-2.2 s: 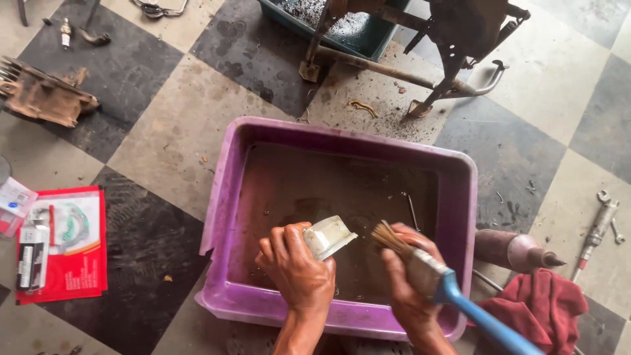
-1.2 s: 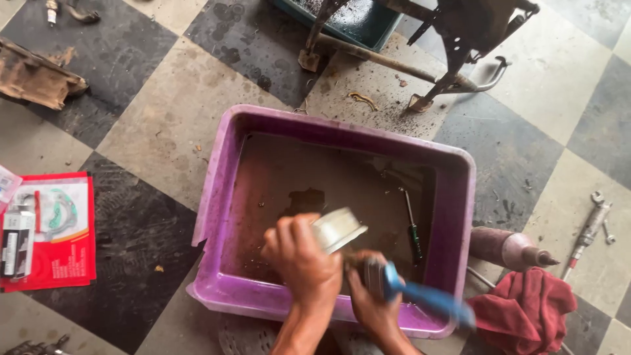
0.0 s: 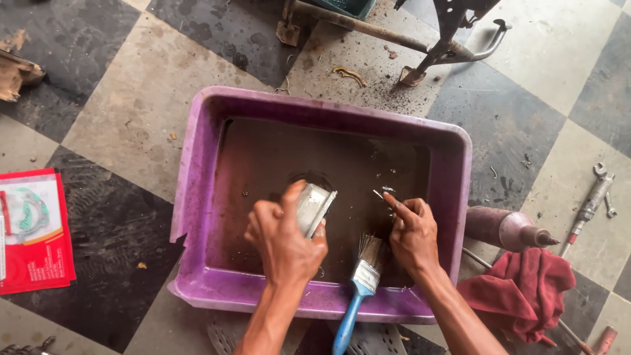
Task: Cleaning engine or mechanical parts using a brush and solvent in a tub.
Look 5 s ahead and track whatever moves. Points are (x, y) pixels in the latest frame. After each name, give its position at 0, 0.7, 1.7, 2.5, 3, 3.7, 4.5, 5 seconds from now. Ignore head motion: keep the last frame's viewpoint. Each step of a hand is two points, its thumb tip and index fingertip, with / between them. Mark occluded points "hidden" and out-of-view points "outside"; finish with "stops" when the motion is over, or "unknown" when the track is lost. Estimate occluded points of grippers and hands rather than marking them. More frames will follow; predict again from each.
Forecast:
silver metal engine cover: (312, 208) (324, 210) (328, 209) (328, 213) (328, 214) (328, 212) (328, 219) (325, 221)
small green-handled screwdriver: (392, 206) (348, 231) hidden (357, 226) (352, 226) (384, 221) (405, 234) (395, 232)
left hand: (319, 225)/(297, 186) (335, 220)/(333, 193) (333, 220)/(330, 193) (334, 220)/(329, 191) (337, 219)/(331, 193) (338, 218)/(328, 194) (327, 228)/(312, 197) (338, 231)/(315, 215)
right hand: (401, 218)/(387, 196) (360, 235)/(342, 225) (355, 228)/(344, 228) (363, 229)/(346, 220) (374, 230)/(360, 220) (374, 222)/(358, 211) (389, 224)/(381, 215) (390, 224)/(380, 211)

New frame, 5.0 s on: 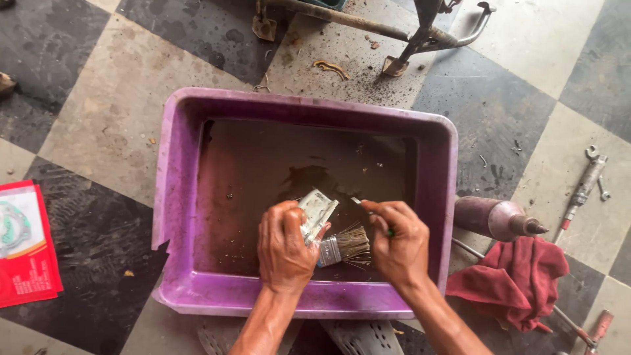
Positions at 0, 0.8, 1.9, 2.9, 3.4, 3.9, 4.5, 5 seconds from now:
silver metal engine cover: (314, 214) (322, 209) (326, 205) (328, 205) (332, 202) (331, 203) (325, 199) (325, 205)
small green-handled screwdriver: (383, 223) (350, 239) (343, 243) (343, 223) (343, 230) (346, 222) (371, 206) (385, 197)
left hand: (327, 223)/(303, 209) (310, 221)/(318, 197) (336, 214)/(322, 193) (335, 211)/(323, 192) (340, 205)/(324, 189) (337, 206)/(325, 190) (335, 205)/(319, 186) (318, 256)/(329, 179)
right hand: (380, 215)/(370, 202) (356, 242)/(343, 238) (348, 248)/(333, 244) (353, 232)/(344, 230) (350, 243)/(340, 236) (351, 228)/(344, 226) (350, 231)/(342, 228) (383, 242)/(370, 211)

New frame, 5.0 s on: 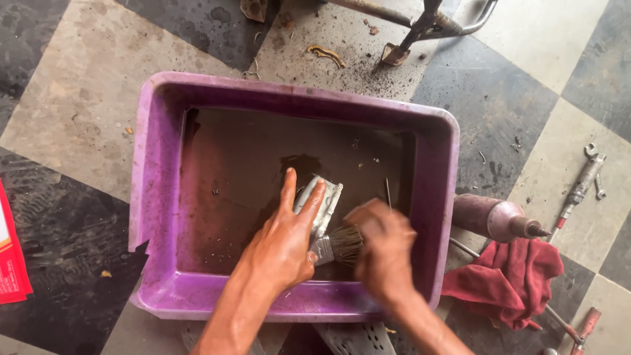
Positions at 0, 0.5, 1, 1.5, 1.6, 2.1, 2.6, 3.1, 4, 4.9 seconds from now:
silver metal engine cover: (319, 205) (325, 241) (305, 190) (289, 186) (281, 183) (282, 175) (286, 172) (284, 169) (301, 186) (309, 199)
blue-handled paintbrush: (317, 251) (317, 269) (354, 242) (378, 218) (378, 241) (334, 274) (369, 246) (351, 248) (385, 269) (355, 292)
left hand: (311, 259)/(324, 178) (313, 272)/(318, 160) (308, 218)/(276, 132) (298, 221)/(287, 168) (297, 223)/(288, 168) (306, 221)/(294, 161) (307, 211)/(301, 161) (305, 207)/(305, 159) (298, 226)/(294, 135) (298, 230)/(285, 168)
right hand: (377, 243)/(365, 211) (350, 270)/(341, 240) (361, 233)/(354, 210) (356, 209)/(362, 188) (348, 212)/(359, 188) (334, 223)/(338, 202) (353, 221)/(349, 206) (344, 220)/(345, 196) (368, 222)/(361, 209) (382, 226)/(383, 200)

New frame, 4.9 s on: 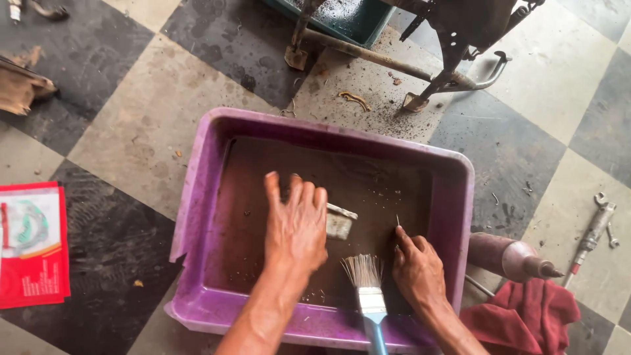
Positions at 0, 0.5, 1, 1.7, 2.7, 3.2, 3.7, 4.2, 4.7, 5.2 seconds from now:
silver metal engine cover: (333, 221) (344, 245) (356, 237) (358, 233) (355, 238) (347, 227) (344, 225) (351, 224) (352, 227) (340, 227)
small green-handled screwdriver: (400, 235) (381, 254) (393, 254) (391, 250) (406, 267) (392, 246) (390, 241) (404, 240) (418, 239) (413, 254)
left hand: (322, 250)/(313, 192) (360, 264)/(329, 248) (346, 242)/(340, 243) (351, 240)/(343, 242) (364, 245)/(341, 237) (355, 230)/(347, 233) (354, 230)/(346, 231) (368, 244)/(349, 234) (361, 239)/(351, 237) (355, 241)/(352, 242)
right hand: (399, 252)/(399, 227) (381, 253)/(365, 227) (382, 241)/(370, 227) (378, 240)/(369, 239) (391, 250)/(383, 242) (383, 236)/(374, 221) (379, 232)/(373, 226) (400, 248)/(390, 239) (398, 227)/(389, 219) (400, 242)/(390, 230)

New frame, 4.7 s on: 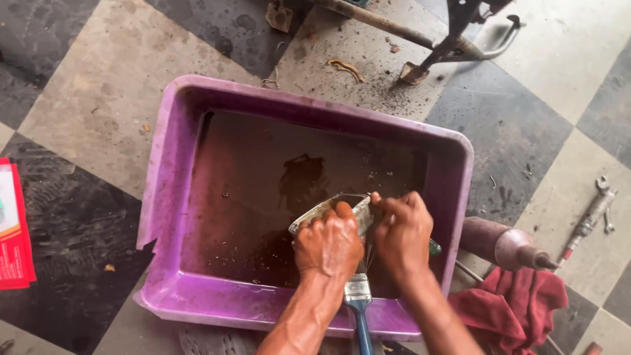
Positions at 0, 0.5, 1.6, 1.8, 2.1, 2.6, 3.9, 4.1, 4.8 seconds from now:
silver metal engine cover: (338, 213) (325, 213) (318, 236) (316, 236) (310, 221) (315, 239) (311, 261) (307, 265) (286, 261)
blue-handled paintbrush: (358, 299) (358, 299) (360, 308) (358, 313) (374, 309) (357, 318) (357, 341) outside outside
small green-handled screwdriver: (407, 229) (403, 245) (375, 254) stops
left hand: (347, 226)/(336, 223) (340, 228)/(337, 229) (324, 256)/(304, 236) (319, 257)/(300, 234) (316, 246)/(296, 226) (314, 255)/(302, 234) (323, 295)/(300, 263) (322, 300)/(302, 270) (308, 282)/(305, 283)
right hand: (387, 215)/(378, 206) (388, 231)/(378, 218) (378, 304)/(338, 282) (377, 314)/(343, 283) (368, 288)/(371, 268) (372, 269)/(363, 261) (396, 296)/(365, 271) (364, 276)/(354, 251) (347, 280)/(335, 267)

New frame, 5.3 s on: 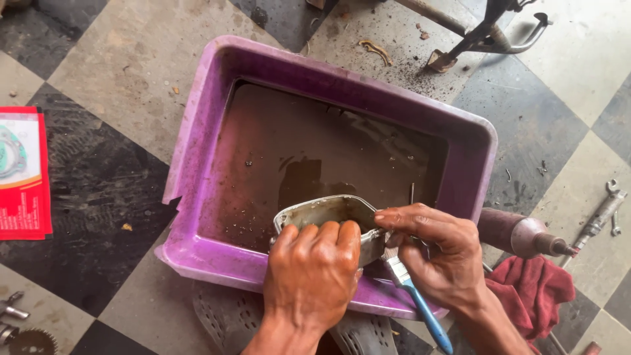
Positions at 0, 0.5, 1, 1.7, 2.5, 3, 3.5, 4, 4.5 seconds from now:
silver metal engine cover: (331, 223) (326, 220) (332, 225) (331, 219) (340, 210) (340, 212) (359, 277) (362, 291) (362, 286)
left hand: (350, 253)/(343, 250) (348, 238)/(342, 245) (348, 260)/(343, 241) (349, 241)/(345, 245) (358, 238)/(343, 256) (361, 248)/(347, 263) (347, 322)/(347, 282) (346, 331)/(346, 282) (348, 325)/(340, 276)
right hand: (405, 240)/(380, 220) (391, 231)/(378, 217) (383, 230)/(376, 216) (391, 238)/(383, 225) (441, 223)/(437, 225) (391, 257)/(397, 248) (391, 320)/(397, 285) (393, 320)/(403, 288) (400, 294)/(401, 274)

